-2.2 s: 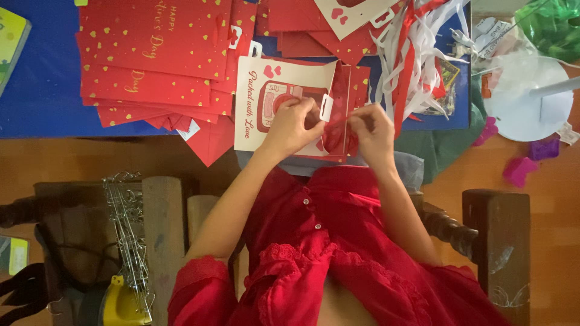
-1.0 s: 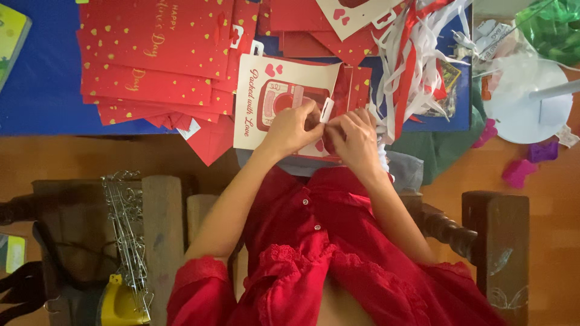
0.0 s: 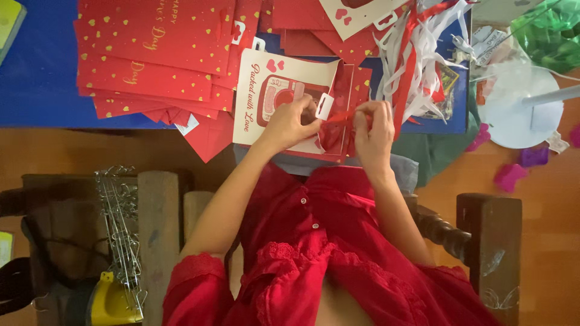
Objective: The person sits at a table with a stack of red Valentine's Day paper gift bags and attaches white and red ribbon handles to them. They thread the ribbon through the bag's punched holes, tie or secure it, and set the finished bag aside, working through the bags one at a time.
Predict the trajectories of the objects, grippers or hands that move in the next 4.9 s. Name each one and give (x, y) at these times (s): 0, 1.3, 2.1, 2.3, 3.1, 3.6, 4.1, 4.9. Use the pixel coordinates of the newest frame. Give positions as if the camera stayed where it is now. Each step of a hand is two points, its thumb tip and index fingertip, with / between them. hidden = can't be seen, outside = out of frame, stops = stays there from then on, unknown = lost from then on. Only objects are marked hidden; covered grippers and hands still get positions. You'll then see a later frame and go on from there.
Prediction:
white 'Packed with Love' gift bag: (291, 101) (290, 102) (291, 103) (291, 104) (290, 102) (320, 85) (347, 26) (347, 26)
red ribbon handle: (339, 120) (330, 131) (338, 133) (373, 119) (379, 130) hidden hidden hidden
red gift bag with gold hearts: hidden hidden hidden (354, 117) (354, 117) (354, 117) (302, 110) (296, 116)
left hand: (320, 123)/(311, 117) (321, 127)/(322, 125) (335, 130)/(321, 128) (326, 124)/(316, 119) (309, 113)/(314, 105) (310, 97)/(313, 97) (325, 113)/(325, 109) (324, 129)/(319, 120)
right hand: (356, 113)/(358, 110) (335, 127)/(334, 123) (346, 121)/(341, 118) (402, 55)/(397, 54) (377, 104)/(381, 98) (374, 110)/(380, 88) (378, 75)/(380, 63) (330, 140)/(339, 116)

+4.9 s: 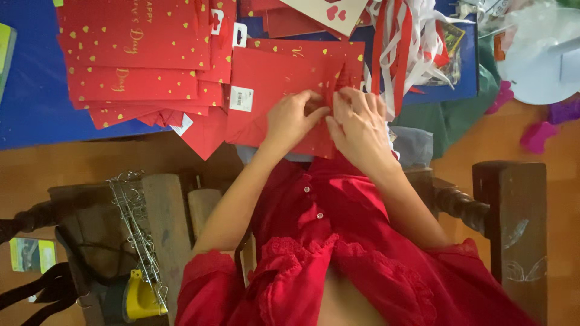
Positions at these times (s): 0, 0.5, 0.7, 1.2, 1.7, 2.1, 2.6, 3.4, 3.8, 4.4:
red ribbon handle: hidden hidden (317, 92) (304, 95) (307, 105) (304, 105) (308, 89) (307, 77) (309, 83) (297, 80)
left hand: (325, 110)/(319, 102) (320, 109)/(316, 104) (315, 114)/(311, 110) (294, 98)/(295, 101) (310, 88)/(311, 88) (301, 76)/(302, 72) (292, 72)/(294, 72) (310, 77)/(304, 61) (324, 91)/(320, 81) (299, 71)/(301, 71)
right hand: (331, 122)/(338, 95) (336, 100)/(330, 74) (328, 99)/(326, 90) (327, 92)/(325, 89) (324, 89)/(321, 88) (325, 88)/(323, 87) (327, 89)/(324, 86) (328, 87)/(326, 86) (330, 88)/(328, 88) (329, 87)/(328, 80)

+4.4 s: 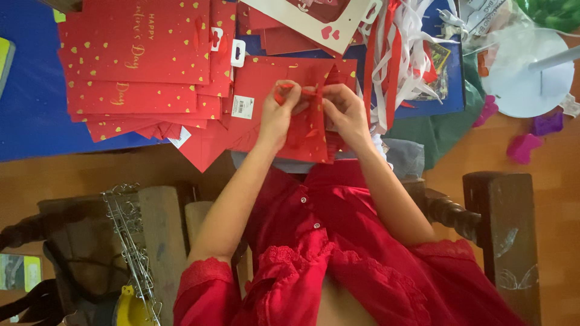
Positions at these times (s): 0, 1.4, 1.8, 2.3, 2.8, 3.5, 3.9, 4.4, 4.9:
red ribbon handle: (292, 94) (298, 106) (274, 89) (270, 75) (268, 71) (260, 84) (260, 85) (347, 105) (347, 105)
left hand: (294, 85)/(297, 85) (319, 104)/(316, 98) (284, 83)/(279, 75) (328, 126)/(313, 123) (313, 112)/(301, 115) (309, 115)/(297, 119) stops
right hand: (324, 101)/(322, 94) (328, 101)/(327, 99) (330, 93)/(325, 87) (329, 102)/(324, 89) (317, 136)/(318, 127) (330, 123)/(331, 106) (319, 134)/(318, 130) (322, 128)/(323, 115) (327, 119)/(328, 116)

